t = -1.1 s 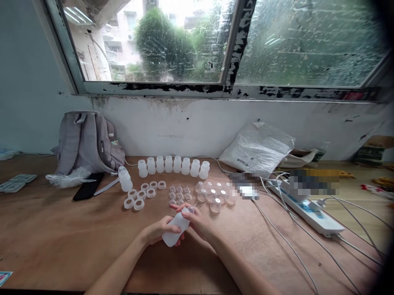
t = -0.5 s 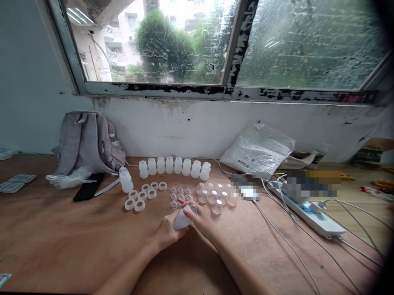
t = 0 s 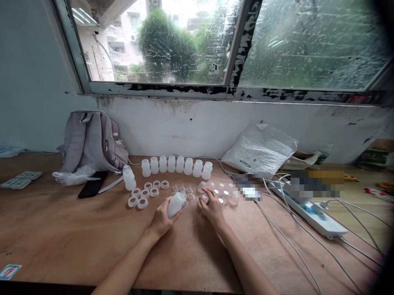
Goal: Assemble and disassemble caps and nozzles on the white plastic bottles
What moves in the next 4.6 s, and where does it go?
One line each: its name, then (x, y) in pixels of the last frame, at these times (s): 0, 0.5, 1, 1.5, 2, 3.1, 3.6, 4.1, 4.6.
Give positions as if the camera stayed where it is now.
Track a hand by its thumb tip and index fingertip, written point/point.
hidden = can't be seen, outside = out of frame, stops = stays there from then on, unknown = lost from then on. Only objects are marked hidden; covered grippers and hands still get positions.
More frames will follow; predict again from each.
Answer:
white plastic bottle: (175, 205) (177, 208) (179, 210) (180, 210) (181, 214) (186, 210) (179, 204) (143, 172) (140, 173)
white screw ring with nipple: (182, 197) (185, 203) (188, 205) (189, 206) (189, 209) (186, 196) (176, 188) hidden hidden
clear dome cap: (204, 197) (197, 198) (193, 202) (192, 204) (192, 208) (186, 191) (175, 183) hidden hidden
left hand: (180, 211)/(175, 199) (181, 215)/(179, 199) (182, 217)/(180, 200) (183, 219)/(181, 201) (183, 221)/(182, 204) (180, 213)/(180, 199) (176, 182)/(176, 180) (147, 160)/(141, 160) (142, 161)/(137, 160)
right hand: (201, 198)/(200, 189) (202, 194)/(202, 191) (193, 199)/(194, 198) (193, 199)/(196, 202) (192, 202)/(196, 205) (191, 206)/(188, 198) (192, 205)/(187, 196) (192, 202)/(188, 200) (192, 202)/(188, 200)

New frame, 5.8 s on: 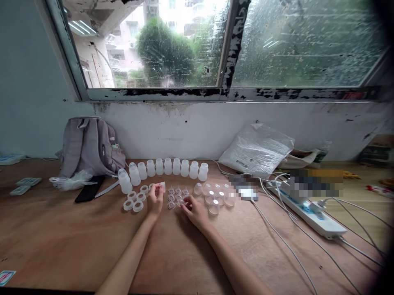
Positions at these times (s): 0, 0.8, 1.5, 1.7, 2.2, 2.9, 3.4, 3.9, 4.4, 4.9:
white plastic bottle: (143, 171) (143, 171) (143, 171) (143, 171) (143, 171) (143, 171) (143, 171) (143, 171) (142, 169) (157, 180)
white screw ring: (160, 188) (181, 201) (186, 205) (187, 204) (188, 206) (181, 204) (176, 203) (176, 202) (178, 200) (179, 198)
clear silicone nipple: (180, 202) (183, 203) (186, 205) (187, 205) (189, 207) (183, 204) (180, 204) (180, 204) (182, 202) (183, 200)
left hand: (162, 188)/(163, 188) (182, 202)/(178, 195) (183, 203)/(187, 199) (184, 205)/(187, 199) (185, 208)/(188, 202) (179, 203)/(182, 198) (175, 197)/(180, 202) (169, 189)/(174, 194) (148, 172)/(144, 166) (155, 176)/(155, 176)
right hand: (182, 204)/(183, 202) (185, 204)/(186, 200) (187, 204)/(188, 205) (188, 203)/(188, 203) (189, 205)/(192, 206) (187, 203)/(188, 201) (184, 206)/(183, 211) (184, 208)/(183, 214) (186, 205)/(185, 209) (186, 203)/(185, 207)

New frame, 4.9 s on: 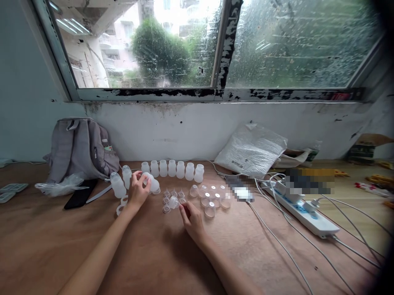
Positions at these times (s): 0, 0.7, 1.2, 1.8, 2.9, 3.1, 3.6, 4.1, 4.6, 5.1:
white plastic bottle: (151, 184) (155, 198) (163, 206) (164, 206) (166, 213) (169, 213) (170, 215) (172, 216) (164, 215) (163, 211)
clear dome cap: (210, 211) (210, 211) (210, 211) (210, 211) (210, 211) (210, 211) (210, 211) (210, 211) (210, 211) (192, 208)
white screw ring: (174, 202) (173, 203) (174, 204) (175, 206) (177, 207) (180, 207) (181, 209) (183, 209) (178, 206) (178, 206)
left hand: (149, 180)/(149, 179) (162, 204)/(152, 190) (162, 212)/(164, 200) (160, 211)/(166, 200) (171, 219)/(170, 205) (174, 219)/(173, 205) (177, 222)/(177, 208) (175, 223)/(175, 206) (170, 220)/(167, 209) (169, 218)/(166, 205)
right hand: (182, 207)/(180, 211) (182, 206)/(181, 208) (183, 205)/(181, 204) (183, 205)/(187, 215) (182, 204)/(181, 203) (183, 202)/(181, 202) (182, 205)/(180, 201) (181, 204)/(180, 202) (209, 206)/(207, 202) (191, 206)/(192, 203)

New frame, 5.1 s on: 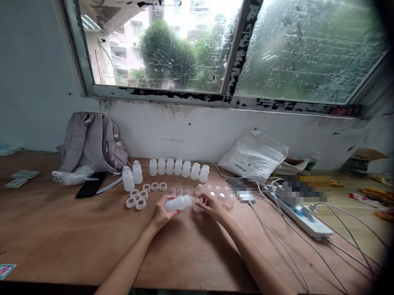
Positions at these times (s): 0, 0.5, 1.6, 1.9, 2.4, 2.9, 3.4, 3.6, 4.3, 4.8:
white plastic bottle: (175, 204) (178, 204) (180, 205) (180, 206) (179, 207) (180, 207) (188, 207) (187, 209) (188, 208) (190, 206)
clear dome cap: (199, 205) (205, 196) (197, 202) (196, 203) (193, 205) (193, 205) (198, 201) (197, 201) (187, 198) (187, 197)
white screw ring: (187, 201) (189, 201) (191, 203) (191, 204) (189, 207) (190, 205) (195, 203) (194, 203) (187, 201) (187, 200)
left hand: (179, 211)/(176, 199) (180, 211)/(177, 199) (183, 213)/(180, 201) (181, 214)/(181, 202) (179, 215)/(178, 204) (180, 214)/(180, 203) (184, 213)/(187, 201) (185, 215)/(186, 201) (187, 219)/(184, 207) (192, 201)/(190, 190)
right hand: (199, 202)/(199, 200) (211, 194)/(209, 193) (203, 198)/(202, 198) (201, 200)/(197, 198) (199, 203)/(195, 201) (200, 202)/(196, 199) (202, 200)/(197, 195) (200, 204)/(196, 196) (195, 210)/(190, 203) (200, 203)/(194, 199)

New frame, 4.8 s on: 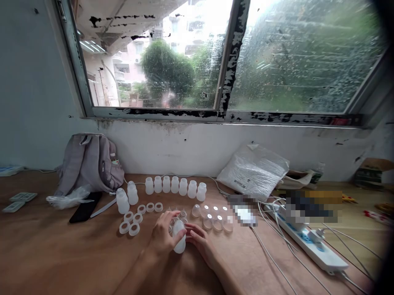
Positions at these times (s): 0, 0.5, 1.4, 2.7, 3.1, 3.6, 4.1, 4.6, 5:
white plastic bottle: (179, 238) (158, 195) (142, 188) stops
clear dome cap: (178, 225) (154, 182) hidden (140, 178) stops
white screw ring: (179, 229) (155, 187) hidden (141, 181) stops
white screw ring: (158, 207) (158, 207) (158, 207) (173, 223) (171, 224) (178, 225) (178, 224) (178, 225) (182, 226)
left hand: (183, 231)/(181, 217) (159, 181)/(157, 179) (144, 179)/(142, 176) (176, 228)/(176, 222) (175, 227)/(173, 216) (181, 231)/(178, 219) (177, 225)/(178, 218) (177, 225)/(179, 218) (181, 230)/(183, 221)
right hand: (192, 231)/(187, 225) (195, 226)/(190, 224) (193, 227)/(190, 225) (185, 223)/(186, 222) (183, 224)/(185, 223) stops

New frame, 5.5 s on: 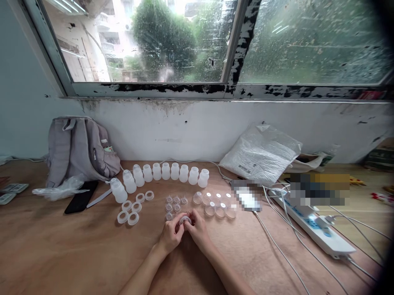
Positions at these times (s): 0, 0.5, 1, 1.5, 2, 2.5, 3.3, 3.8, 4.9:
white plastic bottle: (148, 173) (148, 173) (148, 173) (148, 173) (148, 173) (148, 173) (166, 223) (177, 222) (176, 225)
white screw ring: (185, 220) (187, 222) (176, 216) (175, 218) (179, 214) (184, 210) (185, 207) (187, 216) (188, 220)
clear silicone nipple: (185, 220) (187, 222) (181, 214) (179, 219) (183, 215) (188, 211) (189, 209) (192, 213) (193, 217)
left hand: (183, 224)/(188, 214) (185, 228)/(189, 215) (176, 213)/(179, 211) (177, 215)/(179, 218) (175, 207)/(177, 206) (151, 174)/(147, 171) (167, 218)/(167, 211) (180, 231)/(178, 210) (179, 234)/(180, 216)
right hand: (187, 221)/(188, 221) (187, 221)/(189, 219) (188, 212)/(184, 213) (181, 219)/(187, 229) (187, 216)/(189, 225) (191, 211)/(193, 221) (193, 210)/(191, 215) (196, 211)/(193, 211) (194, 210)/(202, 224)

